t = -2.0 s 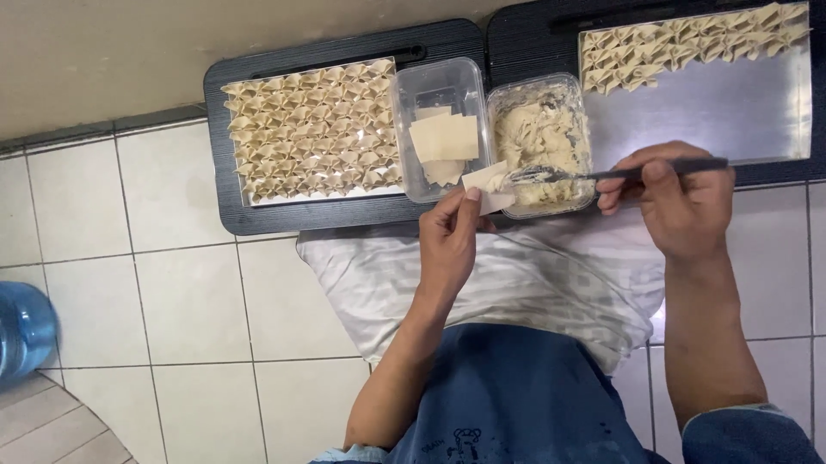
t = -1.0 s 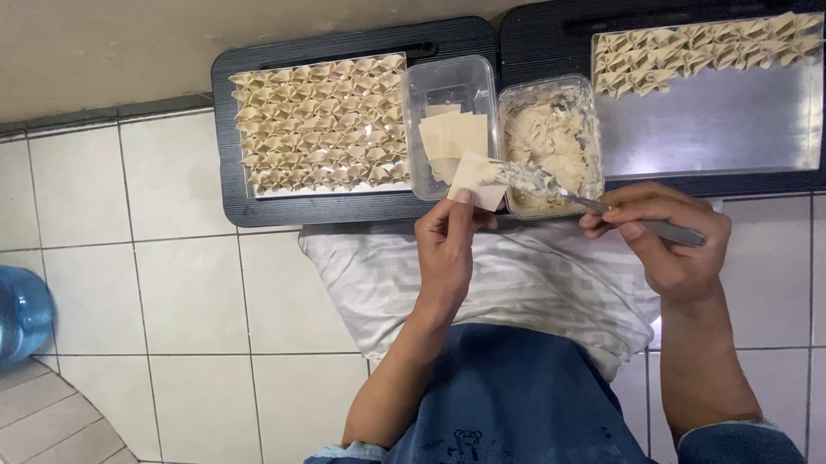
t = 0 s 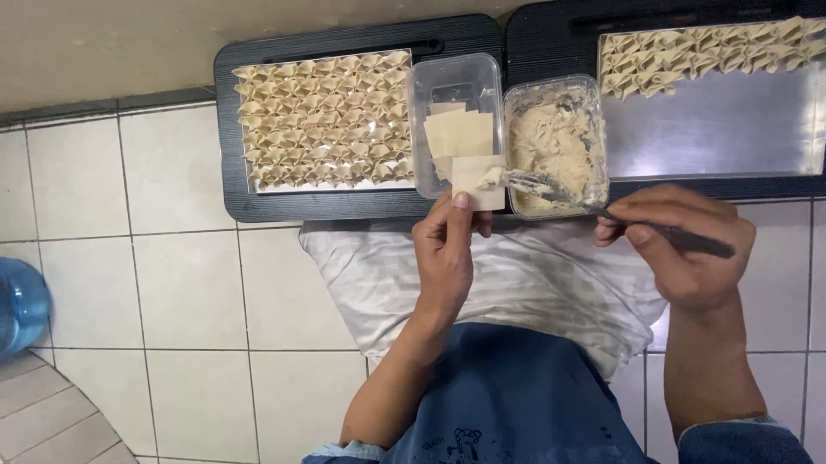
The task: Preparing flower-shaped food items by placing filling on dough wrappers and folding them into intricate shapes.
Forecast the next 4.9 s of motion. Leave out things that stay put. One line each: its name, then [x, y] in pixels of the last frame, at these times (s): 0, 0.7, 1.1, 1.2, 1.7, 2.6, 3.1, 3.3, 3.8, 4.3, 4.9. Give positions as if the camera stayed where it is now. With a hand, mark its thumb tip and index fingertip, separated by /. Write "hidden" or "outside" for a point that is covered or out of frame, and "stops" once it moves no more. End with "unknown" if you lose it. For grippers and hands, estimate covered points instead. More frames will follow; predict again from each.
left hand: [464, 196]/[491, 220] [465, 196]/[489, 202] [459, 198]/[479, 185] [451, 190]/[472, 186] [474, 201]/[485, 205] [468, 198]/[487, 210] [465, 201]/[479, 227] [469, 204]/[486, 211] [464, 199]/[478, 225] [467, 203]/[484, 189] [470, 197]/[484, 219]
right hand: [626, 229]/[618, 215] [617, 236]/[604, 226] [619, 238]/[609, 213] [619, 238]/[609, 216] [644, 236]/[623, 222] [625, 237]/[612, 218] [631, 231]/[617, 215] [631, 235]/[617, 208] [635, 236]/[620, 226] [615, 243]/[610, 216] [630, 239]/[614, 231]

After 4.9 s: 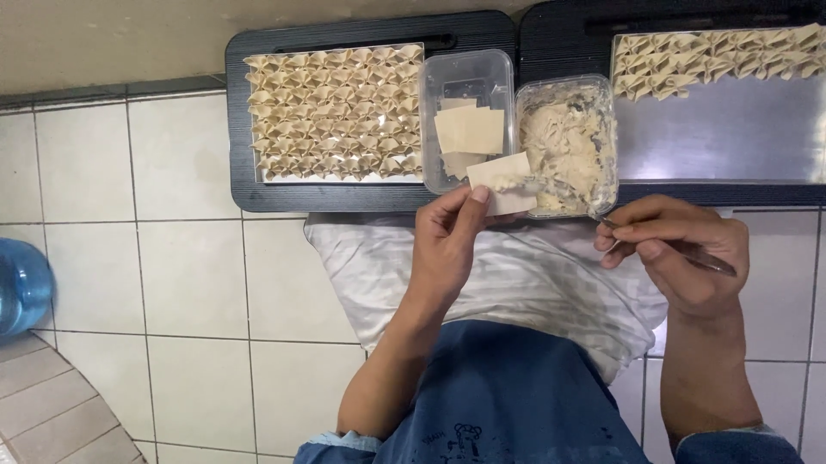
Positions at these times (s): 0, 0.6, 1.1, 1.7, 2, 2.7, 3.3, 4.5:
metal fork: [619, 228] [625, 231] [623, 226] [630, 233] [619, 232] [628, 231] [637, 237] [613, 230]
left hand: [482, 194]/[495, 217] [475, 198]/[502, 199] [477, 199]/[503, 203] [482, 201]/[501, 196] [481, 201]/[504, 203] [476, 198]/[500, 209] [481, 203]/[507, 219] [486, 201]/[511, 203]
right hand: [641, 242]/[626, 234] [634, 246]/[624, 219] [646, 236]/[630, 224] [626, 253]/[623, 225] [636, 262]/[621, 240] [636, 248]/[627, 219] [651, 257]/[637, 240] [640, 252]/[621, 234]

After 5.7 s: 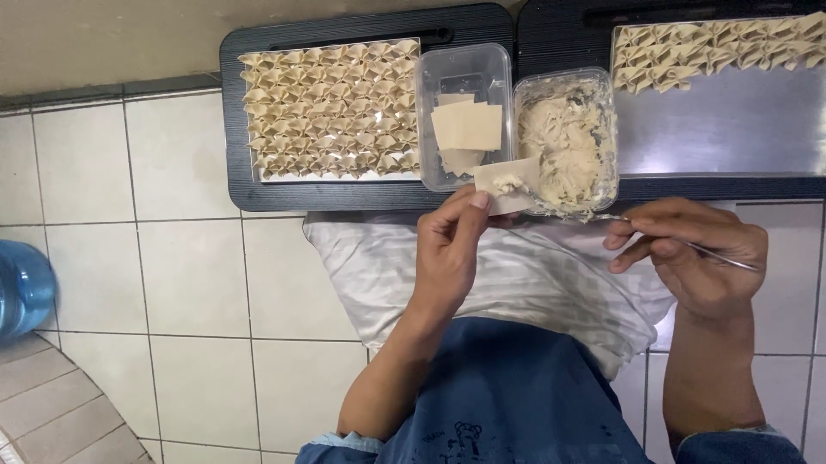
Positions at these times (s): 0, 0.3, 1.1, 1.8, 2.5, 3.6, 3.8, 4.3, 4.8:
metal fork: [635, 224] [642, 227] [627, 235] [612, 225] [631, 233] [621, 238] [622, 230] [627, 228] [648, 233]
left hand: [484, 198]/[506, 218] [483, 200]/[500, 210] [479, 198]/[505, 196] [476, 198]/[511, 190] [485, 198]/[510, 207] [486, 196]/[515, 193] [487, 197]/[517, 196] [481, 196]/[513, 192] [479, 188]/[505, 197]
right hand: [658, 241]/[644, 220] [665, 245]/[648, 225] [631, 255]/[620, 224] [639, 249]/[619, 231] [651, 253]/[635, 233] [650, 260]/[631, 240] [649, 251]/[628, 232] [644, 255]/[627, 239] [664, 248]/[644, 235]

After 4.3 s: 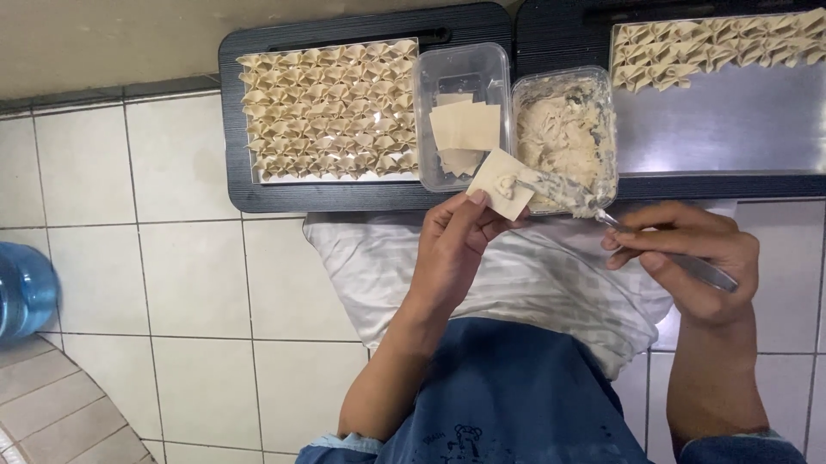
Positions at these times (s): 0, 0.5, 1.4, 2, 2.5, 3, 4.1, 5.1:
square dough wrapper: [503, 184] [511, 188] [510, 182] [491, 179] [492, 190] [526, 212] stops
metal fork: [626, 229] [647, 234] [670, 231] [632, 190] [623, 196] [598, 157] stops
left hand: [479, 198]/[511, 194] [477, 190]/[503, 199] [481, 187]/[496, 169] [463, 184]/[475, 161] [468, 184]/[482, 161] [502, 200]/[521, 179] [530, 224]/[524, 187] [532, 221]/[517, 182]
right hand: [644, 257]/[626, 240] [663, 249]/[644, 236] [699, 256]/[678, 235] [631, 204]/[620, 181] [628, 244]/[618, 180] [557, 247]/[571, 220] [548, 206]/[557, 212] [541, 204]/[553, 191]

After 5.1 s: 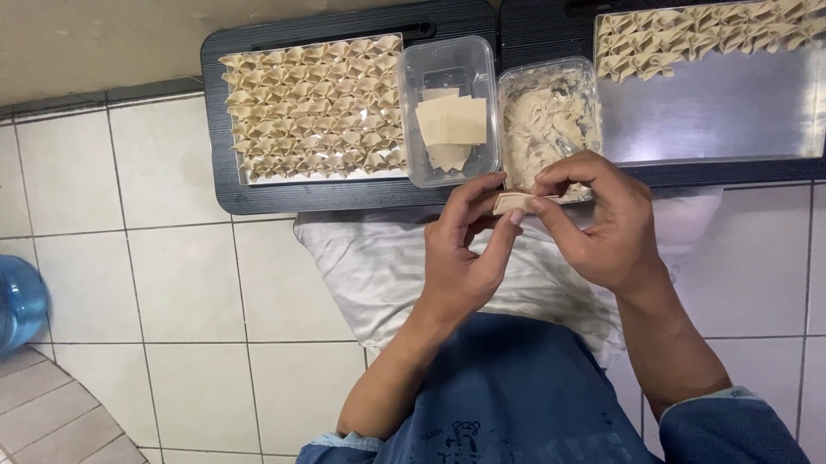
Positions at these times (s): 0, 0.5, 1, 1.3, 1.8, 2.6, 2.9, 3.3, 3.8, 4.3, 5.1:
left hand: [520, 212]/[504, 174] [509, 220]/[503, 189] [517, 213]/[497, 216] [518, 216]/[517, 210] [527, 222]/[525, 214] [517, 217]/[512, 208] [509, 216]/[504, 211] [496, 203]/[495, 200] [501, 207]/[497, 204] [507, 211]/[503, 208] [505, 214]/[502, 207]
right hand: [529, 195]/[540, 182] [547, 199]/[556, 177] [540, 205]/[546, 185] [537, 206]/[543, 189] [532, 206]/[542, 192] [526, 197]/[537, 189] [529, 200]/[537, 189] [520, 215]/[539, 195] [522, 210]/[532, 201] [523, 200]/[536, 197] [525, 202]/[526, 203]

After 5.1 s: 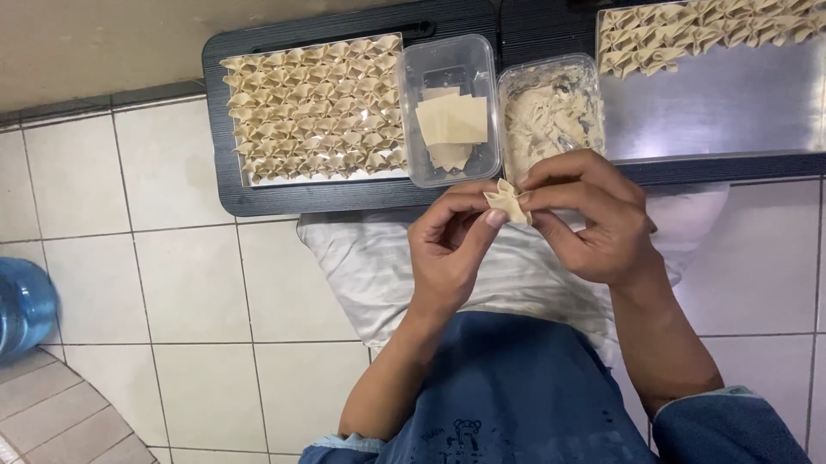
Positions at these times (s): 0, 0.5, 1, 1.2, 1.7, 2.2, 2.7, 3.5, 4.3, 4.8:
square dough wrapper: [507, 202] [509, 207] [515, 212] [516, 219] [516, 233] [514, 239] [516, 242] [512, 253] [504, 259] [506, 258]
left hand: [501, 216]/[498, 209] [503, 217]/[500, 210] [507, 223]/[502, 216] [506, 227]/[503, 217] [512, 241]/[507, 225] [509, 242]/[503, 230] [512, 244]/[508, 234] [506, 254]/[502, 244] [504, 255]/[498, 250] [500, 259]/[496, 253]
right hand: [520, 203]/[522, 205] [521, 204]/[521, 205] [521, 211]/[538, 195] [520, 219]/[540, 195] [520, 234]/[540, 204] [519, 234]/[546, 201] [523, 236]/[560, 200] [519, 245]/[553, 213] [507, 248]/[522, 255] [510, 246]/[531, 231]

